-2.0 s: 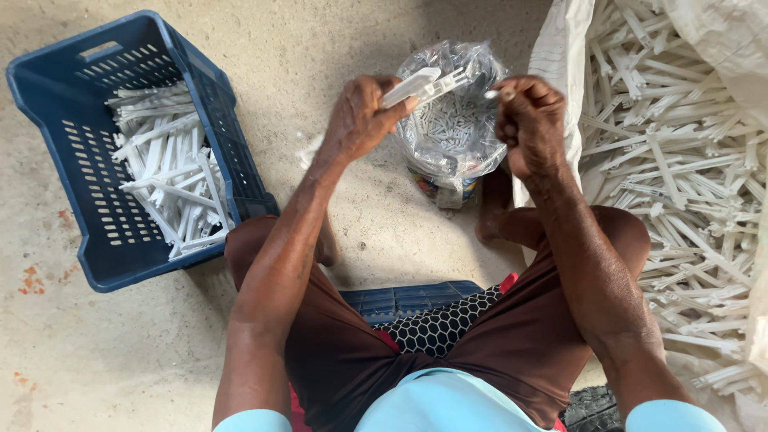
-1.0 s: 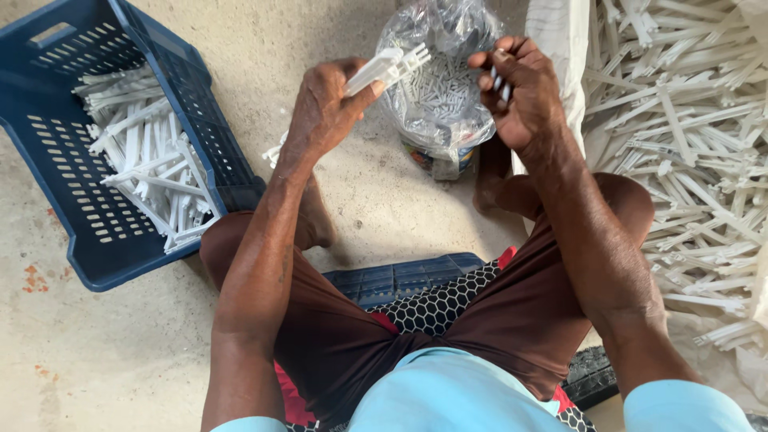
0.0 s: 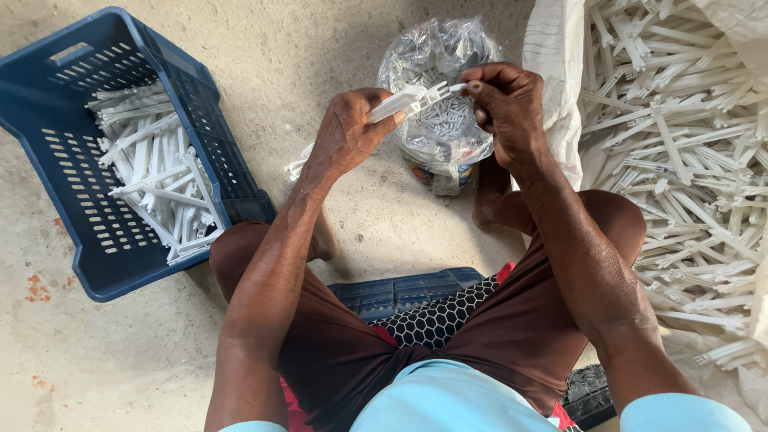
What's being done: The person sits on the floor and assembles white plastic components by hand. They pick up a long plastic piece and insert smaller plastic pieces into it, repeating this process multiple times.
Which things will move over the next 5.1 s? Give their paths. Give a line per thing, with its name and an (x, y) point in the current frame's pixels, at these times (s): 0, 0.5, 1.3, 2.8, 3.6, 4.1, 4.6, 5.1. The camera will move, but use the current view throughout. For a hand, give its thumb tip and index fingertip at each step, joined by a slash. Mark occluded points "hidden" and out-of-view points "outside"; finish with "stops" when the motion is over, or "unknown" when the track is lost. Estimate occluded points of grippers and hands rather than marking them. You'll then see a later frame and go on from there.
small white plastic inserts: (460, 88) (453, 95) (453, 93) (448, 96) stops
right hand: (469, 83)/(469, 80) (458, 93)/(461, 87) (457, 91)/(460, 85) (460, 88)/(467, 99) (455, 92)/(469, 116) (456, 90)/(466, 115) (459, 92)/(465, 115) (460, 85)/(466, 110)

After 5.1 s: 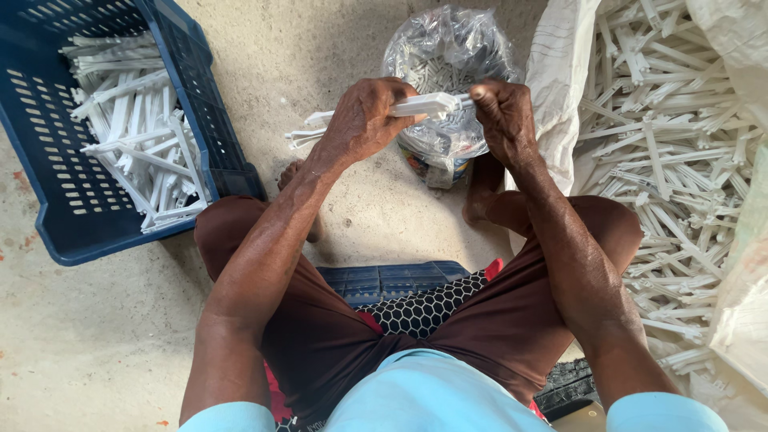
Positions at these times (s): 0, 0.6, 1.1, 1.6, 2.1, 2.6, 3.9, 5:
long white plastic piece: (392, 108) (393, 109) (393, 108) (394, 108) (357, 86) (149, 6) (155, 111) (155, 111)
long white plastic piece with prongs: (380, 120) (381, 120) (381, 119) (380, 119) (351, 97) hidden (365, 115) (375, 117)
small white plastic inserts: (466, 98) (472, 99) (468, 99) (464, 99) (509, 117) (499, 113) (474, 96) (467, 97)
left hand: (423, 119)/(415, 108) (424, 119)/(416, 107) (424, 119)/(418, 107) (423, 120)/(418, 106) (381, 91)/(374, 73) (228, 25)/outside (407, 95)/(399, 105) (418, 106)/(409, 114)
right hand: (481, 84)/(482, 110) (485, 84)/(485, 109) (476, 84)/(479, 111) (472, 88)/(476, 113) (508, 83)/(504, 100) (493, 99)/(495, 94) (477, 106)/(488, 89) (468, 98)/(472, 91)

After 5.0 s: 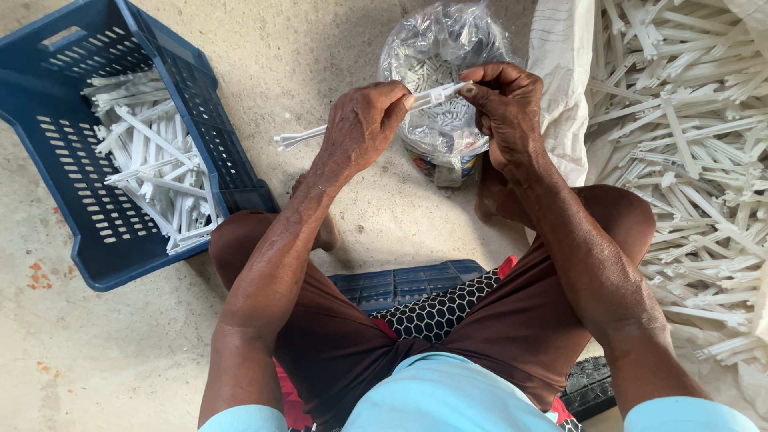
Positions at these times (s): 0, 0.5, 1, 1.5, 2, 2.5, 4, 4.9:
left hand: (413, 101)/(405, 109) (413, 103)/(405, 110) (415, 104)/(406, 113) (416, 102)/(407, 111) (415, 104)/(405, 111) (421, 116)/(405, 116) stops
right hand: (464, 87)/(468, 79) (458, 91)/(466, 91) (462, 74)/(465, 105) (465, 81)/(469, 95) (465, 80)/(470, 111) (467, 77)/(469, 101) (479, 72)/(471, 96) (474, 77)/(472, 103)

